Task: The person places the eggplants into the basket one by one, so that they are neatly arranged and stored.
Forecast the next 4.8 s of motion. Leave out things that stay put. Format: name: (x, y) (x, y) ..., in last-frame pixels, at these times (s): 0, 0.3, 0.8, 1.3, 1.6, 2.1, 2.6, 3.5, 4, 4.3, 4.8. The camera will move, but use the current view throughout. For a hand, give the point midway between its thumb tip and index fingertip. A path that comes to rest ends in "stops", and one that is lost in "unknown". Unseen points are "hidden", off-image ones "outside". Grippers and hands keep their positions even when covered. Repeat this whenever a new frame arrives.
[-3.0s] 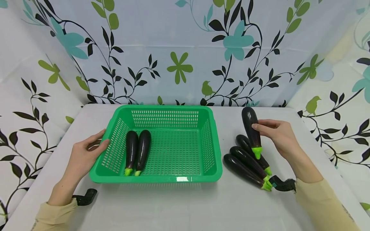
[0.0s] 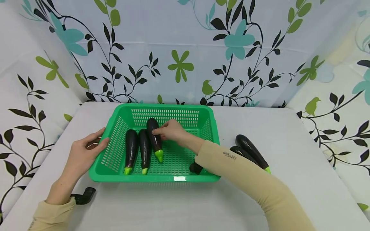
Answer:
right hand: (152, 132) (155, 134) (157, 139) (159, 137) (157, 126) (169, 108) (193, 116) (232, 130) (240, 132) (247, 133) (248, 143)

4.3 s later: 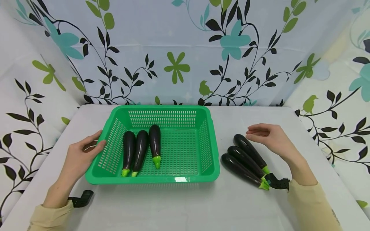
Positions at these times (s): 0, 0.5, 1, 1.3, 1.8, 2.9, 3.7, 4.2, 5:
dark purple eggplant with green stem: (250, 153) (250, 153) (251, 151) (251, 149) (251, 148) (249, 130) (242, 125) (222, 111) (192, 102)
right hand: (243, 133) (246, 143) (244, 147) (244, 146) (245, 143) (249, 125) (240, 120) (221, 107) (193, 98)

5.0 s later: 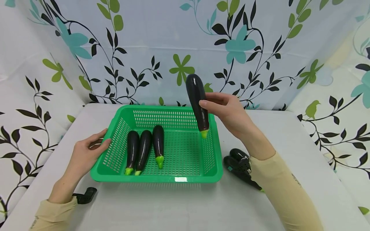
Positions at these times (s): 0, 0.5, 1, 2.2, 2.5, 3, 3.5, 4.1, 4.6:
dark purple eggplant with green stem: (198, 105) (178, 101) (169, 118) (172, 145) stops
right hand: (199, 100) (178, 97) (168, 111) (169, 138) (168, 141) (171, 138) (175, 117) (204, 119) (221, 132)

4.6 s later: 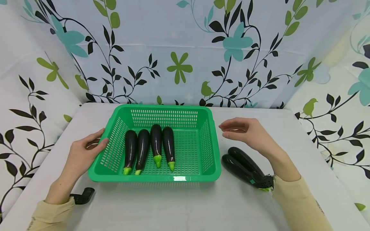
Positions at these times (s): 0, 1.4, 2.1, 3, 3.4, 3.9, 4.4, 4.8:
dark purple eggplant with green stem: (247, 163) (247, 163) (248, 159) (251, 152) (249, 148) (244, 147) (222, 132) (197, 124)
right hand: (220, 130) (237, 156) (239, 151) (245, 141) (245, 136) (241, 135) (219, 121) (196, 111)

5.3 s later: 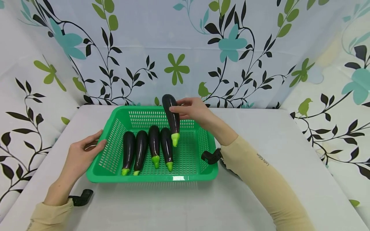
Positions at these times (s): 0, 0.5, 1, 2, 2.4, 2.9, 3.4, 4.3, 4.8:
dark purple eggplant with green stem: (172, 118) (168, 130) (173, 137) (177, 146) stops
right hand: (171, 106) (166, 117) (170, 124) (173, 137) (175, 135) (174, 131) (180, 122) (217, 133) (227, 145)

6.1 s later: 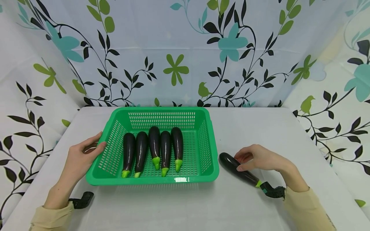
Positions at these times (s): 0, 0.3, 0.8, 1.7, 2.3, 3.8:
dark purple eggplant with green stem: (239, 169) (238, 169) (237, 168) (237, 159) (236, 155) (205, 137)
right hand: (233, 164) (231, 164) (229, 163) (231, 152) (232, 148) (203, 130)

